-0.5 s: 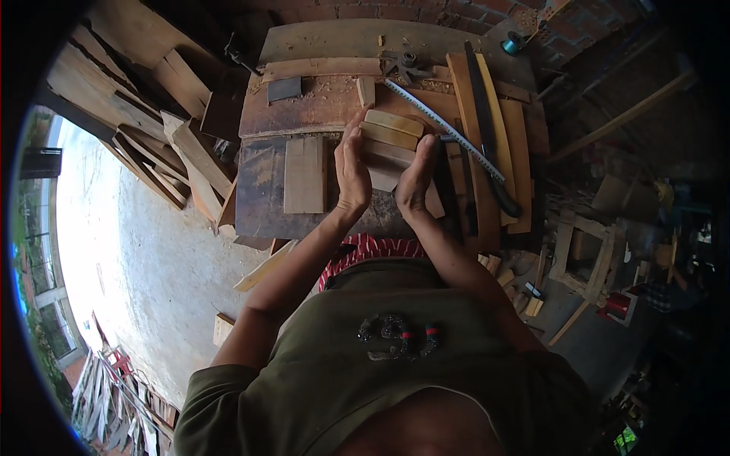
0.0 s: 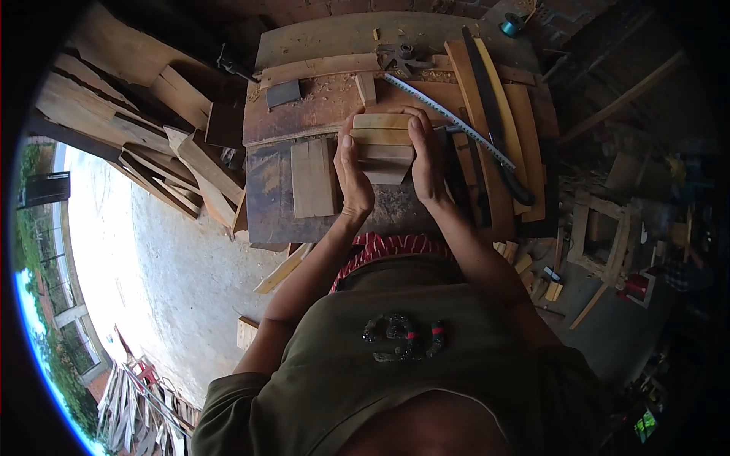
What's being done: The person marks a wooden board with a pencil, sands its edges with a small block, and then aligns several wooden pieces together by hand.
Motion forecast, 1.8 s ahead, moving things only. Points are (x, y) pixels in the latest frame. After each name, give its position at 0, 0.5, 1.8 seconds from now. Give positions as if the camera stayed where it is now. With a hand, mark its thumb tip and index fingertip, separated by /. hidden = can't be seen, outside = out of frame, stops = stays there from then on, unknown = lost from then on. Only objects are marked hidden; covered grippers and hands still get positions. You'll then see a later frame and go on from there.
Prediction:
stack of wooden boards: (383, 142) (382, 144) (396, 155)
left hand: (347, 140)/(359, 110) (335, 140)/(353, 114) (361, 117)/(402, 124)
right hand: (420, 118)/(393, 112) (420, 145)/(405, 112) (412, 115)/(404, 114)

